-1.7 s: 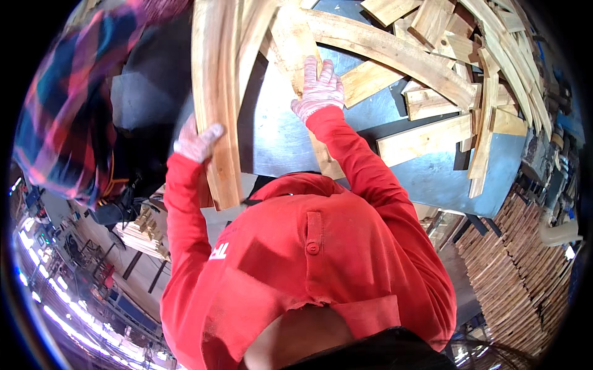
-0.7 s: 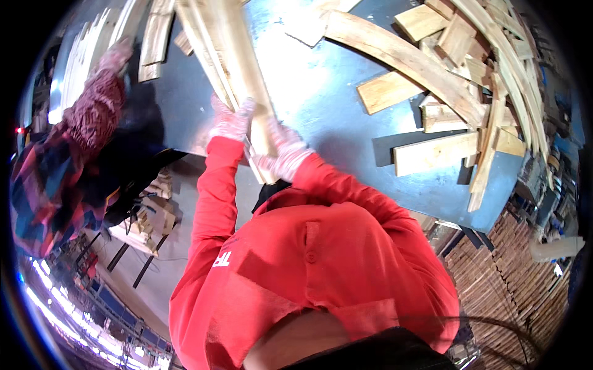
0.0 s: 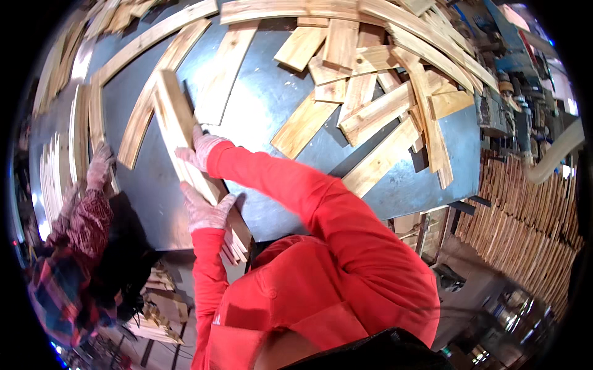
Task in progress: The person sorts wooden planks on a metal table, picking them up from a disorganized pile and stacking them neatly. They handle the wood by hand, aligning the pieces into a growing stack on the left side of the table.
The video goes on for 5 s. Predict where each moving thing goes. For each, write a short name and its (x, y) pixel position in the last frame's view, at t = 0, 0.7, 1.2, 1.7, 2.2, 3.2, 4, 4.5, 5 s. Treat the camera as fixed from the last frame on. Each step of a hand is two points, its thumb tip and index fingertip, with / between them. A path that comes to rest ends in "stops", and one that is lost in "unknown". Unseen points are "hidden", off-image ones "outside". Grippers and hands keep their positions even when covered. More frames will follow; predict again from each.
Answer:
stack of curved wooden planks: (190, 162) (190, 160) (203, 165) (192, 160) (201, 162) (196, 178) (180, 201) (162, 216) (190, 190)
long knotty wooden plank: (310, 8) (330, 42) (363, 49) (291, 112) (214, 157) (210, 169) (216, 179) hidden hidden
small bunch of wooden planks: hidden hidden hidden hidden hidden hidden hidden (160, 163) (241, 83)
left hand: (223, 195)/(180, 181) (216, 203)/(176, 193) (223, 184)/(177, 176) (213, 178)/(171, 168) (195, 176)/(183, 169) (193, 218)/(189, 207) (225, 256)/(215, 251) (223, 229)/(211, 226) (218, 266)/(230, 250)
right hand: (179, 152)/(201, 127) (298, 69)/(293, 37) (296, 77)/(318, 62) (294, 158)/(277, 145) (217, 197)/(228, 149) (190, 144)/(201, 120) (101, 153)/(92, 132) (84, 73)/(86, 65) (167, 93)/(157, 74)

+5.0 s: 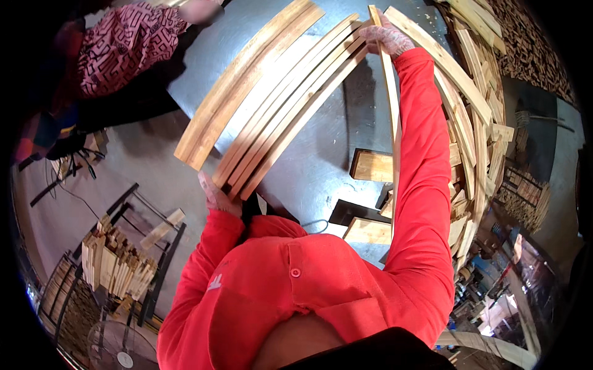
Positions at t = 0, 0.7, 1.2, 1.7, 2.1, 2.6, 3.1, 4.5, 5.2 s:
small bunch of wooden planks: (391, 102) (371, 147) (382, 150) (289, 259) (32, 191) (46, 162) (50, 136) hidden hidden
bundle of curved wooden slats: hidden hidden hidden hidden hidden hidden hidden (449, 215) (458, 169)
left hand: (200, 173)/(217, 169) (326, 217)/(311, 182) (335, 228)/(325, 203) (186, 248)/(186, 236) (75, 238)/(63, 240) (54, 166)/(53, 172) (57, 143)/(56, 148) (257, 226)/(262, 199) (427, 196)/(421, 183)
right hand: (361, 32)/(368, 12) (429, 123)/(438, 99) (389, 121)/(408, 115) (229, 256)/(195, 246) unknown

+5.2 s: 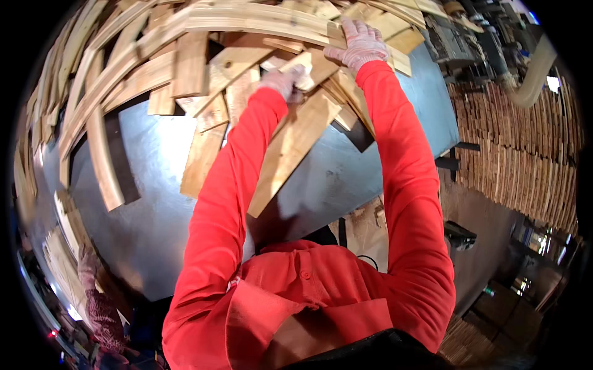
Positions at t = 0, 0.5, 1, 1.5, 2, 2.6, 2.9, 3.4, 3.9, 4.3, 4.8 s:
wide wooden plank: (320, 63) (222, 121) (87, 201) (474, 171) (419, 187) (405, 178) (402, 173) hidden hidden hidden hidden
bundle of curved wooden slats: (269, 20) (266, 28) (327, 83) (339, 42) (315, 92) (312, 79) (271, 108) (167, 177) (189, 176) (158, 180) (147, 177)
flat light wooden plank: hidden hidden hidden hidden hidden hidden hidden (256, 146) (212, 164) hidden hidden
golden wooden plank: hidden hidden hidden hidden hidden hidden hidden (255, 129) (255, 129) (256, 121) (204, 139)
left hand: (301, 78)/(284, 80) (118, 247)/(111, 224) unknown
right hand: (337, 51)/(355, 21) (348, 82)/(355, 52) (271, 244)/(260, 142) (466, 179)/(463, 170) (421, 187)/(415, 192) (409, 173)/(414, 169) (422, 166)/(417, 168) (316, 164)/(324, 117) (223, 198)/(238, 161) (258, 173)/(278, 133) (243, 188)/(235, 150)

